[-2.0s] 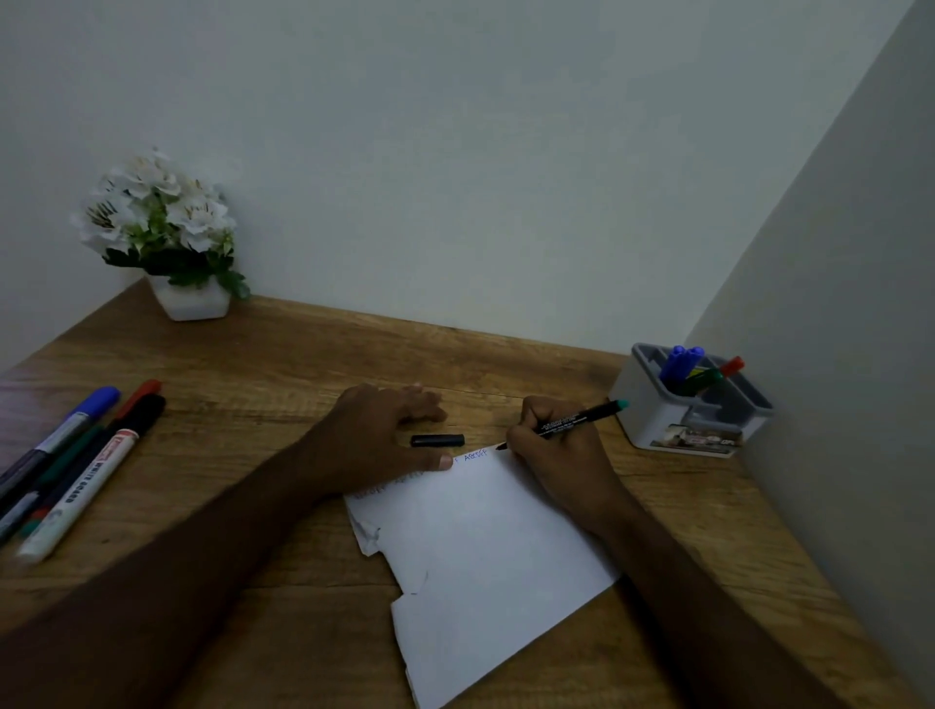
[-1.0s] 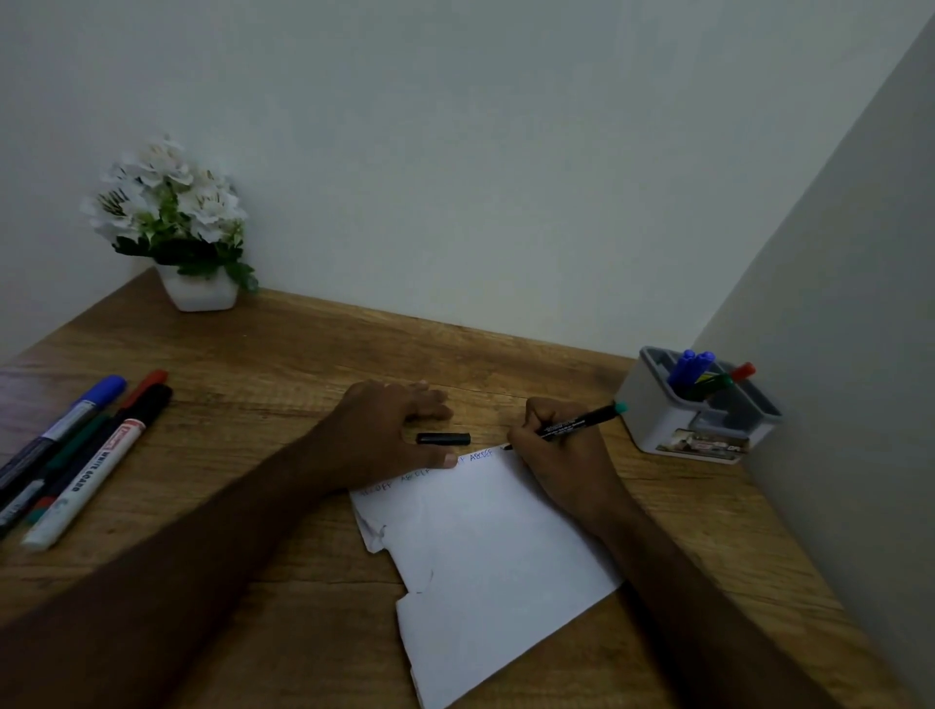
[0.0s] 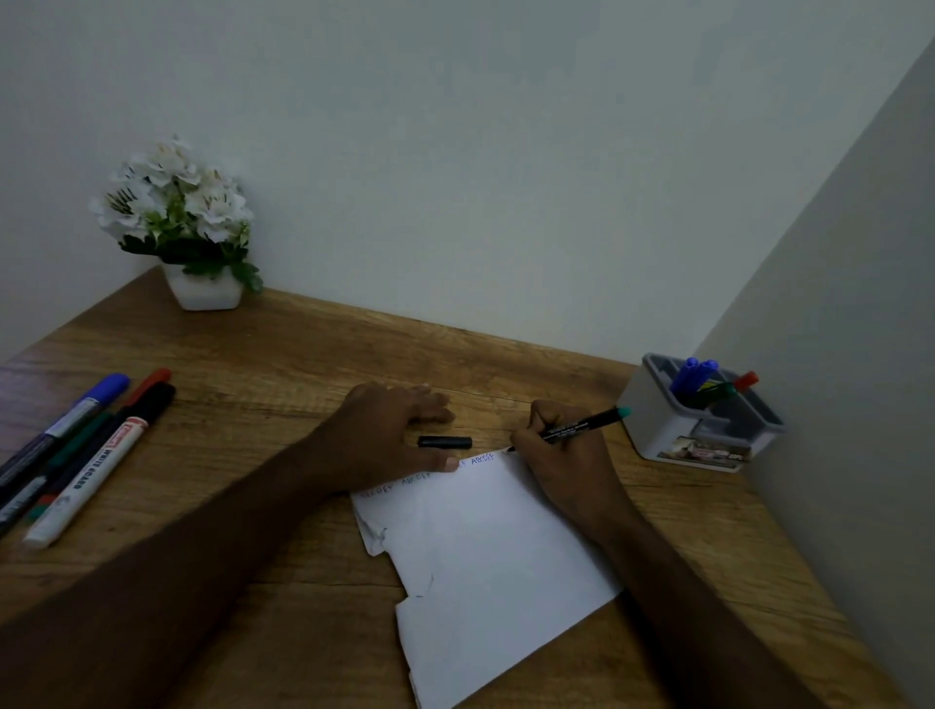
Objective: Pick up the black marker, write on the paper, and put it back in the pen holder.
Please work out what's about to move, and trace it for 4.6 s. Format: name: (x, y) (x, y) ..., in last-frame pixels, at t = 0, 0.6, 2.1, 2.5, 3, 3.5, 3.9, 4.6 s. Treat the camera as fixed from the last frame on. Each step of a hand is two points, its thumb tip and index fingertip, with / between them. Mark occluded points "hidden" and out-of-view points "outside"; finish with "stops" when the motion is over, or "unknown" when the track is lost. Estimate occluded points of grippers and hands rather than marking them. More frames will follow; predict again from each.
right hand: (517, 436)/(539, 454) (518, 439)/(542, 453) (524, 434)/(544, 451) (527, 435)/(550, 450) (527, 433)/(552, 451) (536, 428)/(557, 442) stops

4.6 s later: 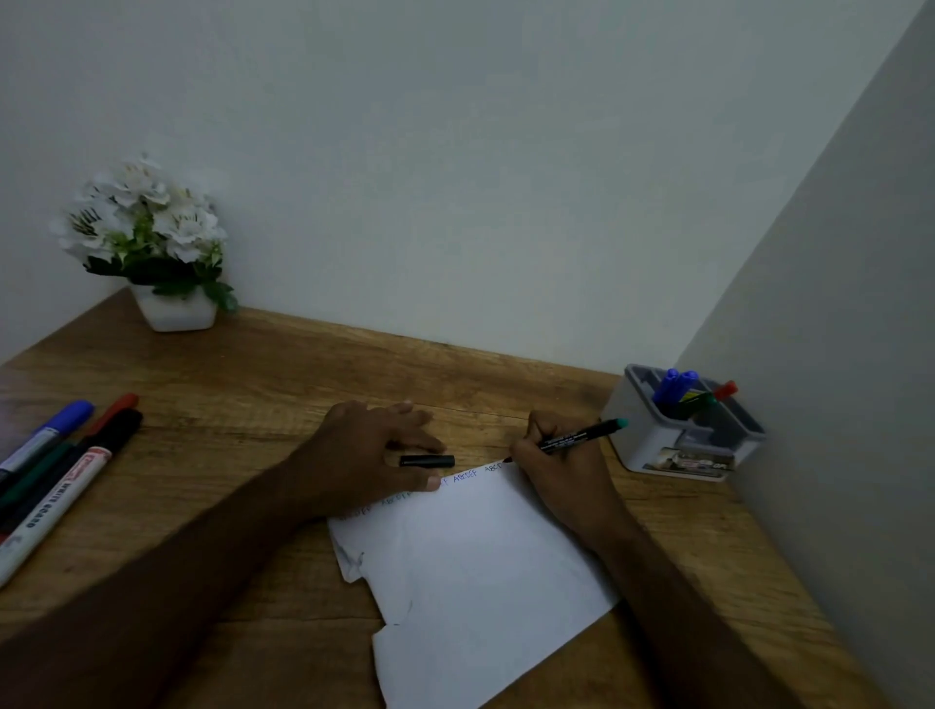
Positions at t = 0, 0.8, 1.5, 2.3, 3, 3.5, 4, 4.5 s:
black marker with green end: (571, 439) (572, 441) (567, 439) (586, 434) (569, 435) (572, 436) (552, 438) (536, 441)
slim black marker cap: (427, 460) (427, 460) (427, 460) (427, 460) (444, 420) (450, 427) (459, 441) (461, 450)
left hand: (441, 477)/(447, 445) (443, 477)/(445, 442) (441, 476)/(445, 443) (444, 473)/(442, 442) (437, 416)/(440, 429) (442, 421)/(449, 432) (456, 439)/(465, 443) (461, 449)/(467, 456)
right hand: (518, 447)/(541, 460) (518, 450)/(544, 465) (518, 446)/(545, 462) (529, 438)/(548, 452) (524, 422)/(531, 439) (530, 423)/(535, 438) (502, 425)/(515, 444) (476, 442)/(500, 454)

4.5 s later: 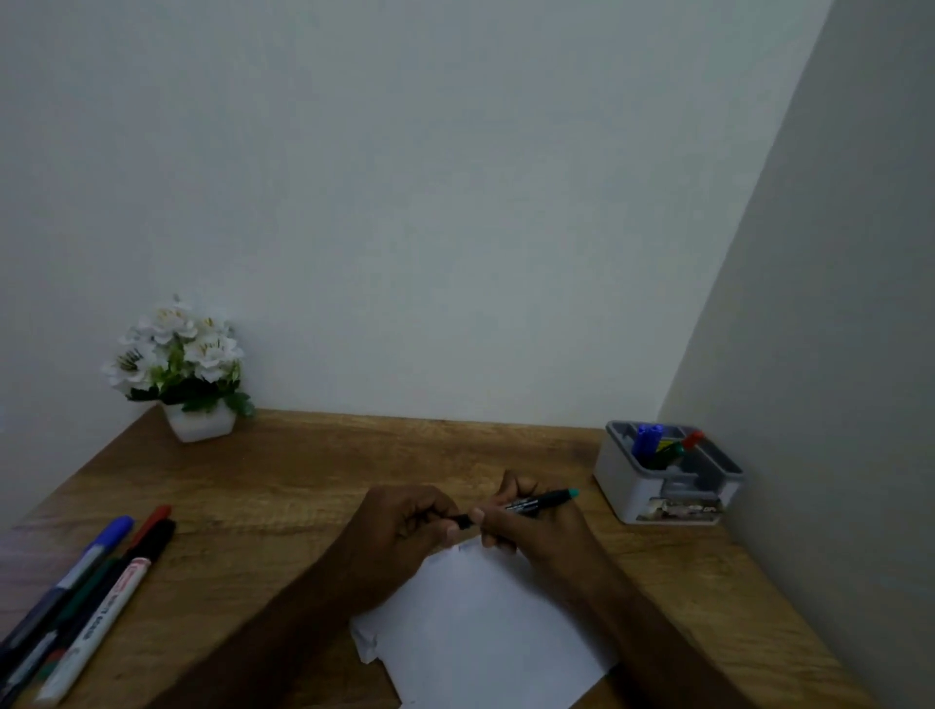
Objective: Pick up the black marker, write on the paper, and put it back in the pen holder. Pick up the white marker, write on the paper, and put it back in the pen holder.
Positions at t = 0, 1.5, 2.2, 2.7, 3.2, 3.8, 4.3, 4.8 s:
black marker with green end: (523, 506) (680, 442) (687, 461) hidden hidden hidden hidden hidden
white whiteboard marker: (101, 621) (101, 621) (101, 621) (101, 621) (128, 641) (312, 527) (398, 527) (424, 501)
thick black marker cap: (156, 539) (156, 539) (156, 539) (156, 539) (218, 528) (292, 513) (380, 515) (350, 497)
left hand: (457, 521)/(464, 527) (605, 445)/(606, 436) (489, 444)/(487, 448) (125, 531)/(130, 530) (72, 557)/(84, 549) (300, 497)/(306, 519) (391, 529)/(396, 513) (362, 503)/(367, 500)
right hand: (471, 513)/(494, 522) (662, 415)/(669, 414) (519, 418)/(537, 443) (224, 552)/(211, 560) (132, 582)/(147, 565) (308, 527)/(331, 537) (386, 535)/(397, 528) (431, 501)/(408, 464)

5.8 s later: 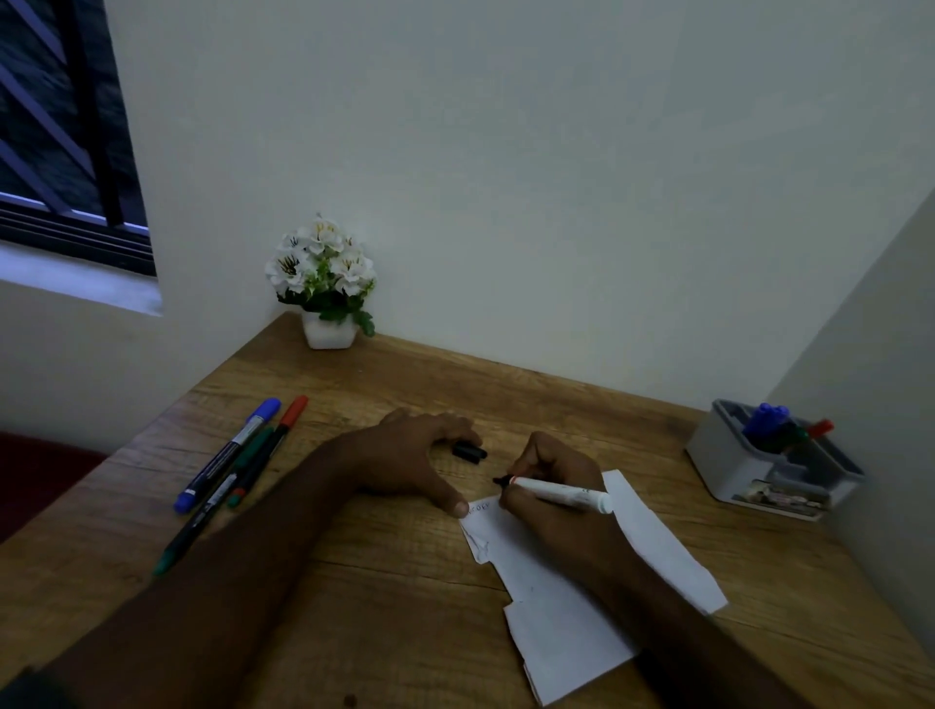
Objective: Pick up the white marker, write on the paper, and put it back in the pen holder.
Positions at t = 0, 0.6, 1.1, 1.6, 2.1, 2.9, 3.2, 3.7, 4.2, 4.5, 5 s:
white whiteboard marker: (555, 493) (542, 489) (537, 491) (538, 492) (545, 488) (544, 488) (546, 490) (550, 486) (555, 484) (552, 483) (561, 497)
right hand: (490, 480)/(510, 491) (471, 496)/(494, 507) (477, 498)/(467, 507) (479, 491)/(495, 512) (490, 489)/(502, 519) (460, 483)/(480, 501) (494, 493)/(510, 520) (487, 482)/(512, 507) (497, 486)/(520, 509) (499, 484)/(521, 513) (511, 494)/(524, 508)

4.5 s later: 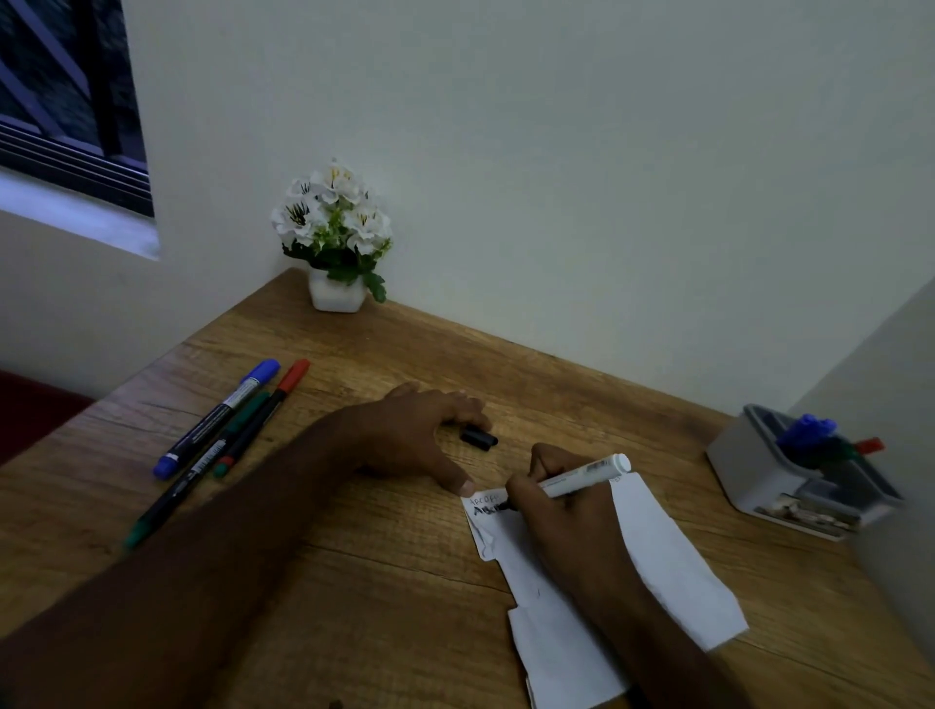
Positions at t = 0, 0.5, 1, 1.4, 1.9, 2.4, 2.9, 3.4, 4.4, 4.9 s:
white whiteboard marker: (570, 481) (578, 496) (576, 494) (586, 494) (587, 487) (596, 495) (593, 497) (592, 496) (628, 463) (624, 455)
thick black marker cap: (478, 437) (478, 437) (478, 437) (478, 437) (478, 437) (478, 437) (478, 437) (478, 437) (518, 428) (520, 429)
left hand: (476, 488)/(497, 421) (477, 490)/(498, 419) (478, 489)/(500, 419) (481, 489)/(502, 416) (479, 487)/(500, 414) (479, 490)/(501, 418) (478, 488)/(499, 418) (478, 486)/(497, 419) (508, 435)/(526, 425) (522, 443)/(538, 429)
right hand: (513, 477)/(534, 511) (524, 489)/(537, 505) (525, 484)/(537, 506) (527, 481)/(546, 508) (531, 477)/(540, 500) (537, 481)/(556, 508) (536, 484)/(564, 512) (536, 483)/(559, 511) (582, 445)/(579, 463) (580, 447)/(579, 456)

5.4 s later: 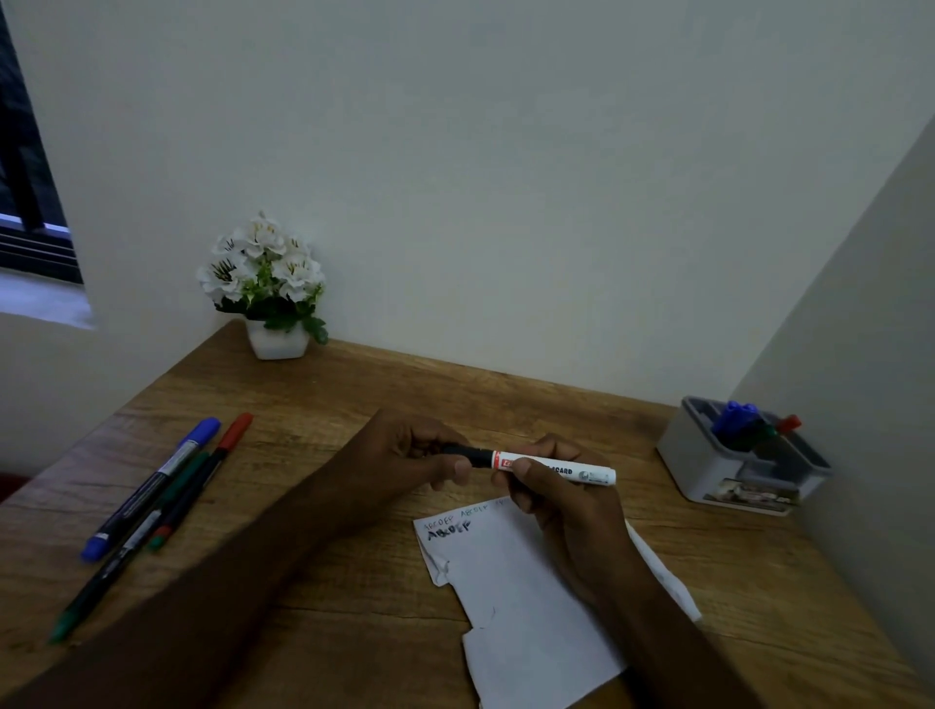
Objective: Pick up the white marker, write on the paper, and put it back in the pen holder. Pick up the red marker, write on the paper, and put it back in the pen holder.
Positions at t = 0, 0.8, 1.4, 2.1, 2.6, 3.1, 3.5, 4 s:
white whiteboard marker: (546, 468) (580, 441) (899, 370) (904, 415) (877, 452) (895, 470) (915, 491) hidden
thick black marker cap: (469, 456) (501, 445) outside outside (895, 422) (911, 444) (928, 469) hidden
left hand: (467, 466)/(479, 458) (498, 461)/(509, 440) (702, 427)/(698, 425) (733, 399)/(726, 400) (761, 391)/(746, 397) (713, 390)/(695, 405) (320, 425)/(307, 457) (134, 470)/(151, 444)
right hand: (512, 464)/(512, 469) (504, 454)/(497, 446) (865, 385)/(872, 381) (890, 369)/(889, 381) (843, 428)/(859, 437) (816, 359)/(815, 369) (385, 450)/(393, 454) (201, 453)/(202, 467)

